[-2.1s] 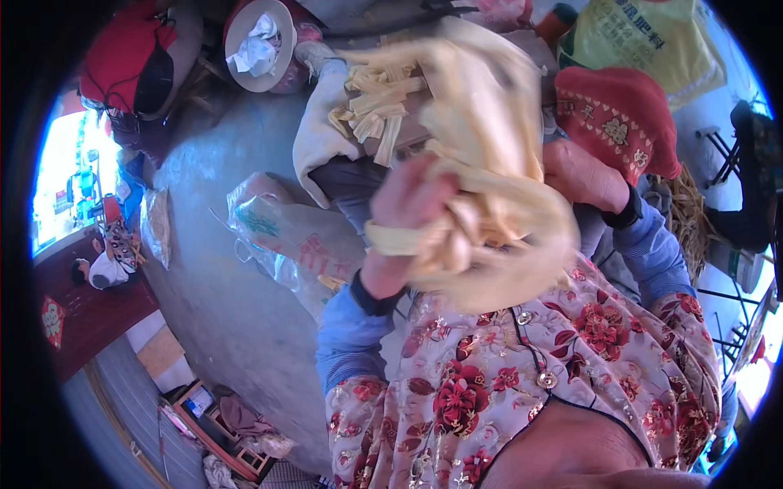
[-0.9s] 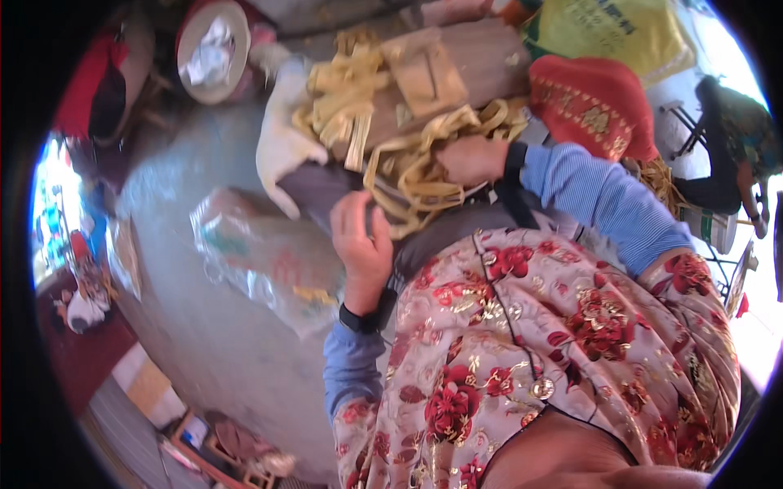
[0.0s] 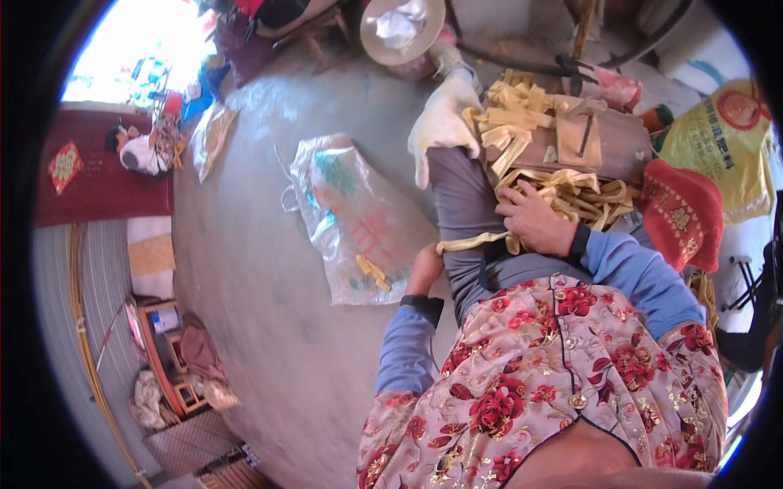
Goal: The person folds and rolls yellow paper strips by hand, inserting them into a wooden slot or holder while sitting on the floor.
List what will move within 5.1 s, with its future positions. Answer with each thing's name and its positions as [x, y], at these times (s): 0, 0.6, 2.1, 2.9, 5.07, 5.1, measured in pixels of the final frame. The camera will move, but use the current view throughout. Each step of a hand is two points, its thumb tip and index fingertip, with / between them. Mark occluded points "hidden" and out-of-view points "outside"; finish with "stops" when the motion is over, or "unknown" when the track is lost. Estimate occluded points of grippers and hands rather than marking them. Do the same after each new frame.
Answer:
bundle of long yellow strips: [569, 202] [595, 192] [573, 212] [562, 208] stops
clear printed plastic bag: [355, 220] [355, 220] [355, 220] [334, 175] [460, 89] [460, 89]
left hand: [439, 251]/[440, 245] [557, 289]/[549, 266] [537, 212]/[542, 201] [337, 174]/[323, 176] [501, 301]/[499, 306] [500, 299]/[499, 304]
right hand: [522, 233]/[515, 227] [625, 210]/[628, 197] [611, 234]/[613, 227] [573, 239]/[577, 233] [560, 388]/[552, 391] [558, 390]/[551, 392]

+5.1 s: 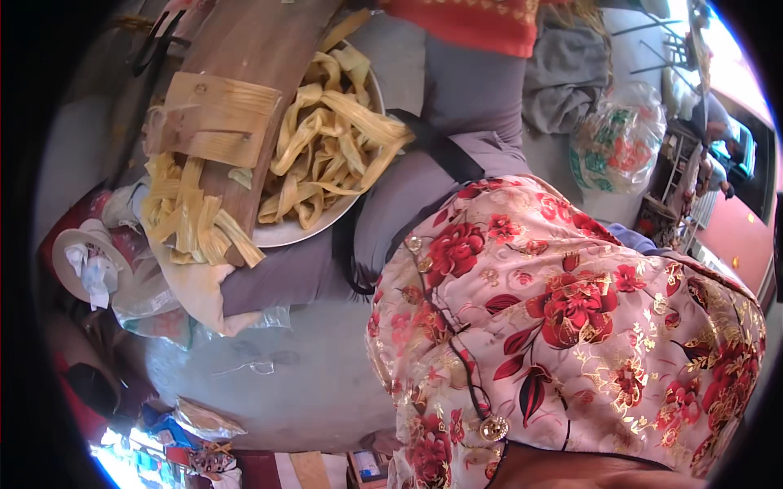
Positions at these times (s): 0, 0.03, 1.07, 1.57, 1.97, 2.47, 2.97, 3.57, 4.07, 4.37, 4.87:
right hand: [533, 200]/[529, 203] [533, 202]/[530, 205] [387, 170]/[387, 151] [319, 188]/[304, 178] [395, 365]/[394, 353] [335, 335]/[349, 326] [350, 173]/[353, 166] [416, 131]/[416, 126] [427, 131]/[422, 129] [459, 73]/[452, 72] [493, 140]/[485, 133]

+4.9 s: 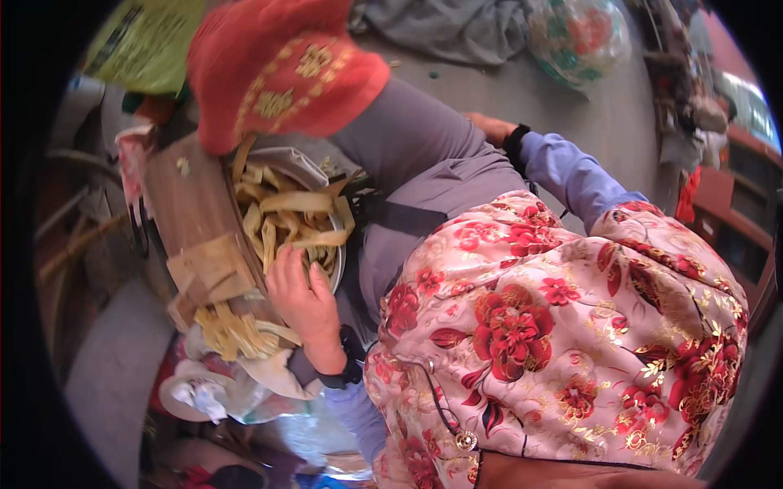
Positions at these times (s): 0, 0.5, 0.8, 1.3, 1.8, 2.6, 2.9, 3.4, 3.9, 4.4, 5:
single yellow strip: [306, 202] [306, 202] [306, 195] [313, 243] [325, 277] [312, 222] [245, 208] [263, 190] [237, 205] [264, 222] [250, 233]
left hand: [312, 263]/[300, 248] [302, 263]/[288, 245] [306, 261]/[289, 243] [293, 335]/[287, 333] [308, 361]/[313, 356] [245, 278]/[262, 269] [244, 274]/[237, 263] [254, 272]/[240, 265] [228, 268]/[223, 264] [268, 300]/[269, 298] [245, 310]/[244, 297]
right hand: [447, 117]/[439, 112] [453, 169]/[446, 164] [447, 152]/[445, 155] [341, 251]/[314, 232] [338, 310]/[306, 306] [289, 276]/[302, 275] [221, 279]/[230, 277] [245, 250]/[256, 242] [239, 264]/[231, 267] [236, 268]/[199, 267] [227, 274]/[233, 269]

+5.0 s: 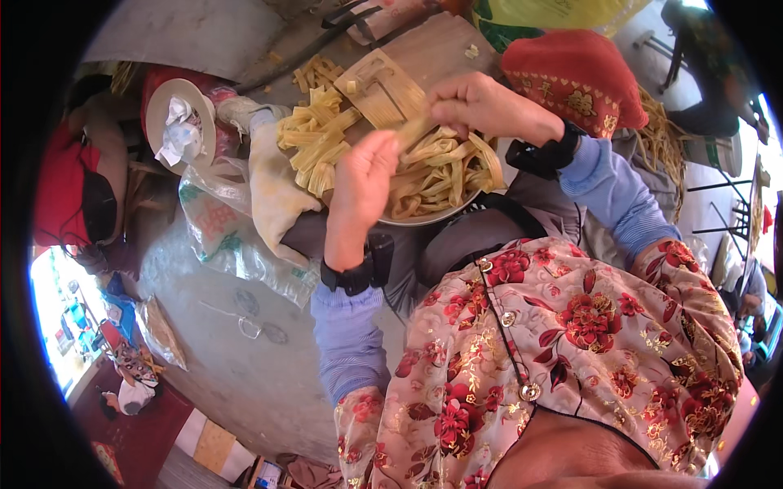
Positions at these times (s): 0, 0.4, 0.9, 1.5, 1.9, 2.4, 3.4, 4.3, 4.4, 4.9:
single yellow strip: [414, 130] [394, 110] [413, 138] [430, 126] [445, 138] [427, 126] [418, 122] [417, 144] [428, 135] [433, 111]
left hand: [396, 143]/[399, 139] [372, 110]/[371, 110] [415, 141]/[425, 148] [443, 145]/[445, 133] [430, 152]/[430, 136] [431, 129]/[425, 123] [394, 142]/[395, 151] [421, 145]/[422, 159] [425, 142]/[427, 156] [447, 137]/[453, 134]
right hand: [436, 117]/[433, 122] [418, 91]/[411, 83] [420, 134]/[414, 127] [444, 128]/[448, 130] [433, 139]/[432, 149] [442, 135]/[441, 131] [449, 116]/[458, 117] [422, 123]/[418, 109] [431, 122]/[426, 122] [440, 118]/[446, 121]

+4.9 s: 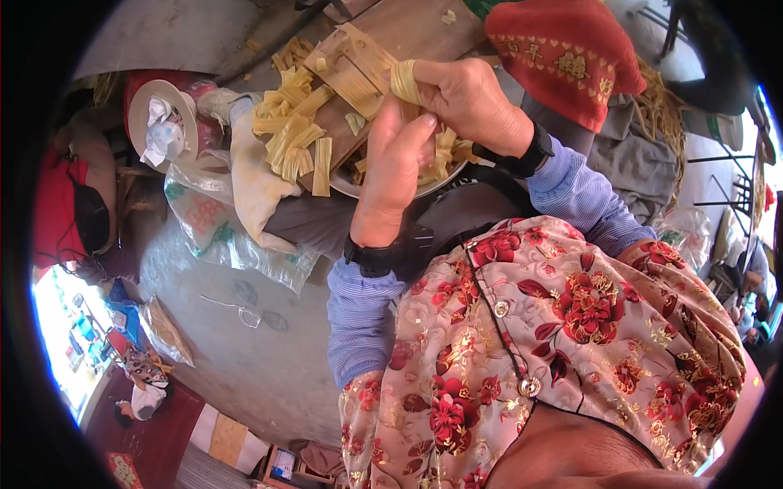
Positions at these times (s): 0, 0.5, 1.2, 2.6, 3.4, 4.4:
single yellow strip: [405, 82] [443, 144] [419, 98] [417, 108] [368, 84] [415, 119]
left hand: [421, 109]/[428, 105] [427, 160]/[430, 144] [400, 116]/[407, 121] [387, 135]/[389, 141] [351, 92]/[352, 94] [394, 108]/[410, 110]
right hand: [413, 89]/[420, 91] [435, 144]/[440, 152] [430, 97]/[420, 94] [443, 104]/[437, 87] [388, 65]/[384, 58] [395, 140]/[389, 156]

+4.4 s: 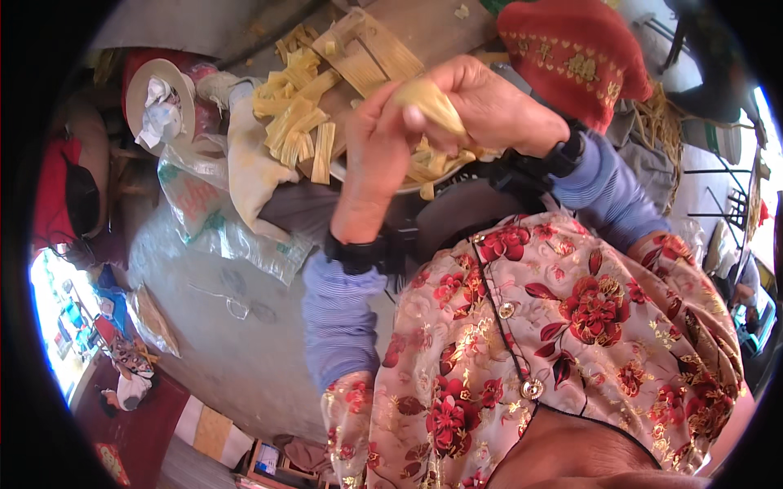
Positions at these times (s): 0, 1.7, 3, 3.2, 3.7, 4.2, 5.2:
single yellow strip: [428, 104] [430, 94] [432, 115] [427, 108] [438, 96] [425, 91] [386, 68]
left hand: [407, 91]/[422, 96] [415, 125]/[423, 128] [419, 118]/[425, 102] [416, 111]/[412, 95] [423, 119]/[424, 111] [406, 109]/[405, 103] [362, 78]/[363, 71]
right hand: [407, 123]/[399, 139] [455, 63]/[449, 66] [444, 107]/[434, 108] [445, 98]/[434, 90] [460, 76]/[455, 84] [450, 45]/[434, 22] [406, 47]/[401, 43]

